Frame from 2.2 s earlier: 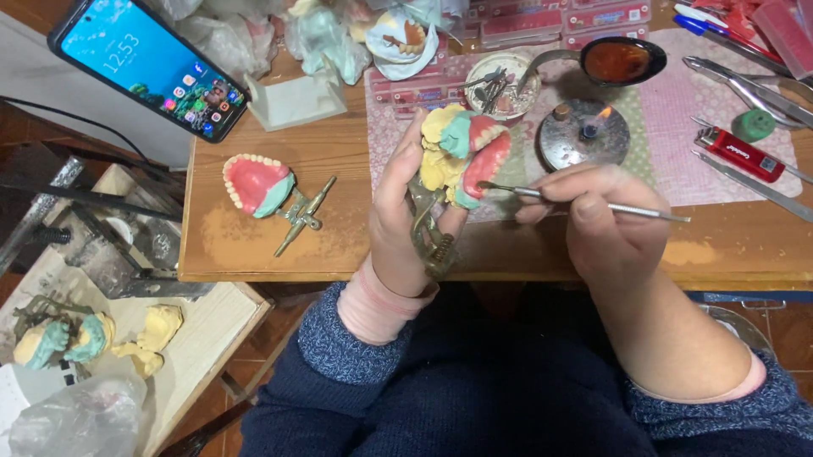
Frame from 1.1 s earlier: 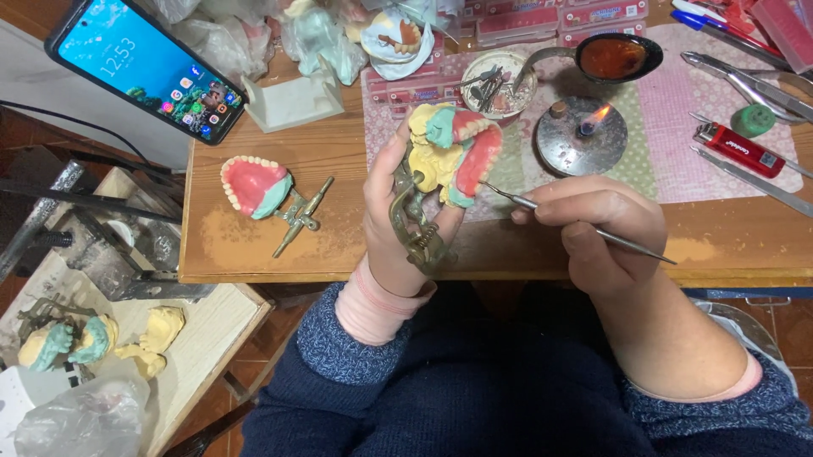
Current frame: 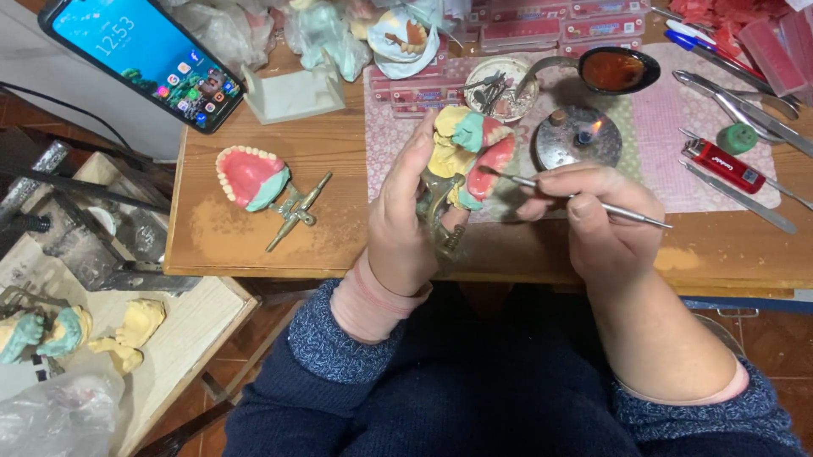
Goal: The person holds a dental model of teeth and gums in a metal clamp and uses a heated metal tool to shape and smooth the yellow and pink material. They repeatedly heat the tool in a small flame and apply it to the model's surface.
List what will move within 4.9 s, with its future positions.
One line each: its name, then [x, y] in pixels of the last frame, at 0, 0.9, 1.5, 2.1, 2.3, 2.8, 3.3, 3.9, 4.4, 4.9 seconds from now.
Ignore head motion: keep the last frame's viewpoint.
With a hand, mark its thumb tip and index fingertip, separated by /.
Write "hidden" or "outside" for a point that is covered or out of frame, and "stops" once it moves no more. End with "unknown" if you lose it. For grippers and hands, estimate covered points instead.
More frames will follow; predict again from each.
lower denture model on brass articulator: [461, 163] [463, 162] [467, 162] [463, 159] [446, 155] [452, 158] [452, 158] [445, 154] stops
metal wax spatula: [575, 197] [570, 215] [571, 194] [667, 166] [704, 139] [704, 143] [693, 147] [687, 148] stops
left hand: [471, 205]/[424, 131] [475, 196]/[421, 132] [471, 205]/[429, 133] [483, 187]/[425, 119] [473, 192]/[398, 118] [476, 197]/[396, 124] [476, 198]/[401, 120] [478, 200]/[383, 105] [475, 202]/[383, 108] [475, 207]/[382, 110]
right hand: [580, 199]/[551, 191] [572, 220]/[544, 205] [567, 193]/[547, 178] [681, 161]/[639, 157] [694, 118]/[657, 124] [706, 120]/[669, 119] [703, 129]/[665, 133] [704, 133]/[667, 139] [701, 139]/[667, 140] [702, 140]/[668, 141]

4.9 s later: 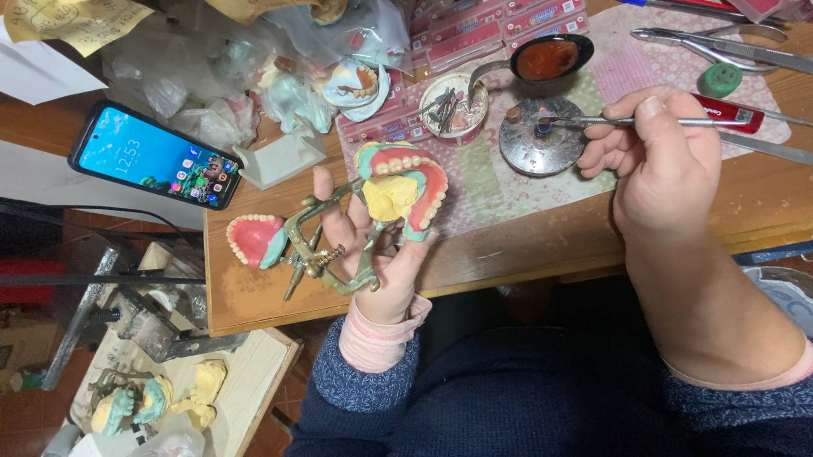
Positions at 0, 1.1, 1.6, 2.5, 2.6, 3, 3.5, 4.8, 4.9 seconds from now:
lower denture model on brass articulator: [391, 198] [388, 203] [390, 203] [392, 203] [392, 201] [390, 199] [402, 205] [409, 200] [410, 200]
metal wax spatula: [640, 122] [518, 275] [515, 280] [514, 275] [513, 274] [519, 277] [535, 236] [533, 203] [528, 210]
left hand: [432, 235]/[325, 172] [430, 244]/[327, 167] [432, 240]/[335, 168] [438, 233]/[338, 172] [439, 231]/[352, 184] [437, 231]/[337, 171] [439, 232]/[352, 186] [438, 217]/[361, 183] [440, 218]/[363, 176]
right hand: [655, 108]/[621, 118] [502, 273]/[490, 263] [495, 275]/[481, 262] [495, 268]/[480, 254] [493, 267]/[479, 254] [500, 273]/[487, 259] [523, 228]/[506, 220] [529, 199]/[512, 202] [520, 209]/[502, 204]

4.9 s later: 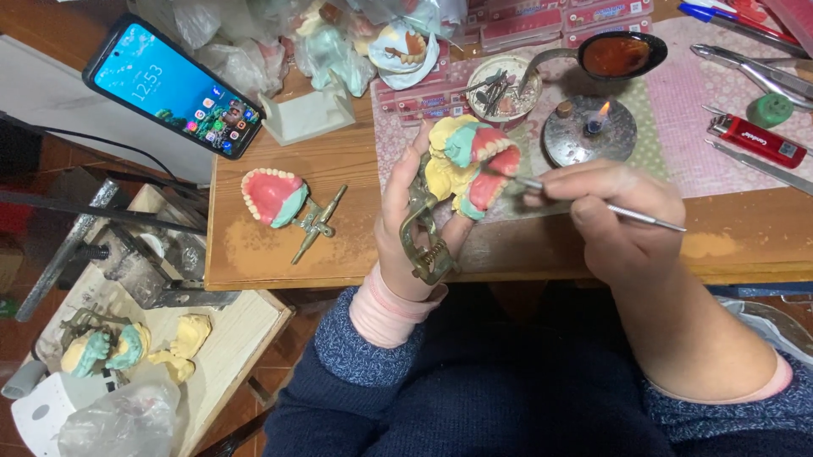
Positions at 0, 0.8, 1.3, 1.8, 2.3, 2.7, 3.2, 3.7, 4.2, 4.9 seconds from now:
metal wax spatula: [586, 201] [566, 224] [657, 169] [709, 129] [704, 132] stops
left hand: [482, 199]/[417, 141] [482, 201]/[413, 151] [480, 199]/[412, 146] [477, 210]/[391, 138] [477, 204]/[390, 136] [478, 204]/[389, 136] [476, 207]/[389, 137] [477, 203]/[386, 138] [478, 205]/[388, 141] [481, 209]/[396, 139]
right hand: [578, 198]/[557, 192] [551, 226]/[537, 216] [682, 156]/[637, 165] [724, 108]/[682, 119] [719, 117]/[687, 131] [720, 118]/[686, 133] [722, 119]/[682, 136] stops

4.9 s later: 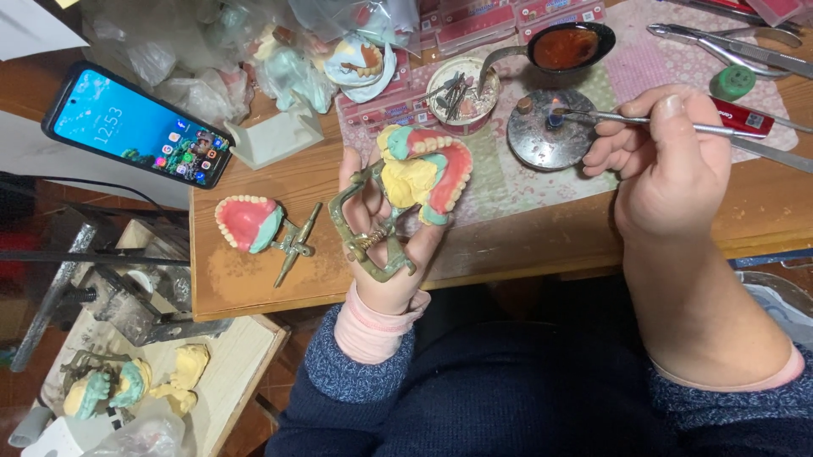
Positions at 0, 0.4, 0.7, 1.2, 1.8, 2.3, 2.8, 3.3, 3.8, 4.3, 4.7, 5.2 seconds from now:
lower denture model on brass articulator: [412, 183] [413, 183] [421, 181] [411, 177] [409, 176] [413, 176] [413, 176] [405, 174] [405, 175] [411, 172] [397, 172] [393, 170]
metal wax spatula: [661, 123] [654, 123] [599, 192] [519, 240] [511, 235] [513, 218] [519, 230] [524, 239] [537, 241] [555, 234] [665, 125] [657, 114]
left hand: [447, 214]/[355, 152] [448, 213]/[360, 149] [449, 211]/[368, 145] [445, 213]/[351, 144] [434, 212]/[350, 150] [437, 208]/[358, 148] [437, 206]/[356, 148] [441, 203]/[347, 136] [440, 218]/[400, 157] [447, 219]/[349, 128] [410, 223]/[351, 127] [387, 219]/[367, 125]
right hand: [675, 106]/[639, 126] [678, 106]/[637, 128] [611, 183]/[577, 185] [510, 242]/[495, 228] [501, 238]/[491, 221] [503, 211]/[491, 202] [505, 224]/[497, 217] [511, 228]/[503, 225] [532, 240]/[512, 229] [554, 239]/[528, 225] [669, 111]/[642, 113] [675, 97]/[640, 118]

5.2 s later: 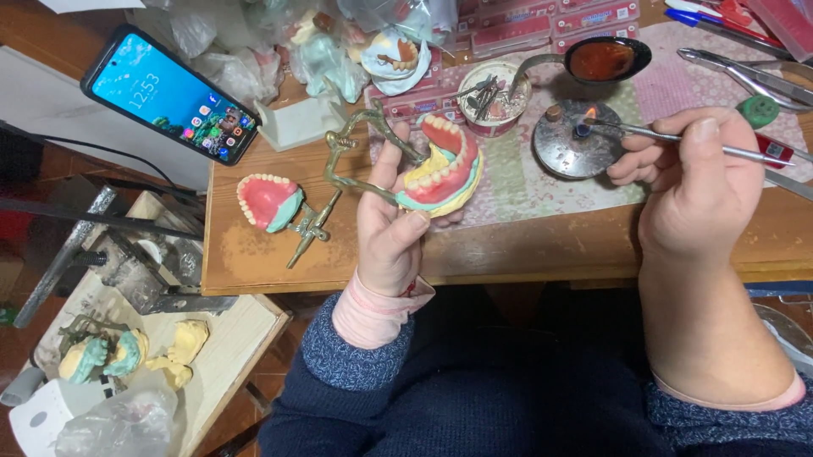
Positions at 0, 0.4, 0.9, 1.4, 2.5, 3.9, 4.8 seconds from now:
lower denture model on brass articulator: [429, 169] [423, 177] [394, 210] [405, 195] [446, 234] [444, 231] [459, 196]
metal wax spatula: [686, 142] [684, 140] [680, 136] [715, 149] [616, 237] [591, 263] [718, 99]
left hand: [423, 214]/[405, 124] [392, 218]/[417, 134] [331, 244]/[429, 161] [351, 234]/[438, 151] [382, 272]/[472, 169] [391, 272]/[457, 171] [433, 233]/[454, 160]
right hand: [706, 128]/[668, 145] [700, 126]/[665, 143] [701, 123]/[663, 145] [742, 130]/[695, 159] [658, 238]/[606, 237] [631, 280]/[582, 257] [734, 86]/[699, 103]

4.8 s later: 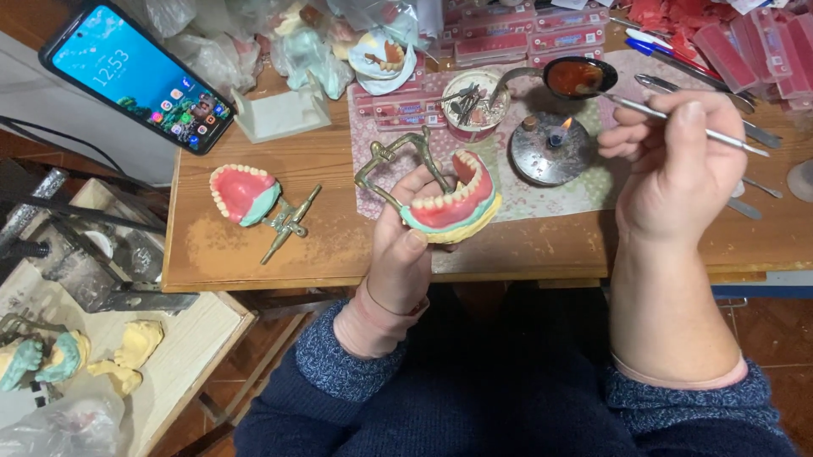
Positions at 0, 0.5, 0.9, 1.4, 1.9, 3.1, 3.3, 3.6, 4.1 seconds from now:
metal wax spatula: [676, 121] [564, 216] [566, 211] [557, 204] [566, 197] [659, 153] [657, 143] stops
left hand: [418, 230]/[436, 163] [416, 227]/[435, 168] [414, 227]/[437, 171] [410, 223]/[438, 171] [410, 226]/[442, 170] [402, 203]/[457, 185] [400, 204]/[462, 193] [388, 206]/[461, 184] [388, 202]/[463, 179]
right hand: [690, 109]/[659, 123] [589, 216]/[556, 215] [599, 212]/[560, 210] [592, 204]/[558, 205] [600, 193]/[565, 196] [681, 134]/[634, 154] [664, 119]/[635, 135] [667, 128]/[637, 135] [672, 128]/[640, 138]

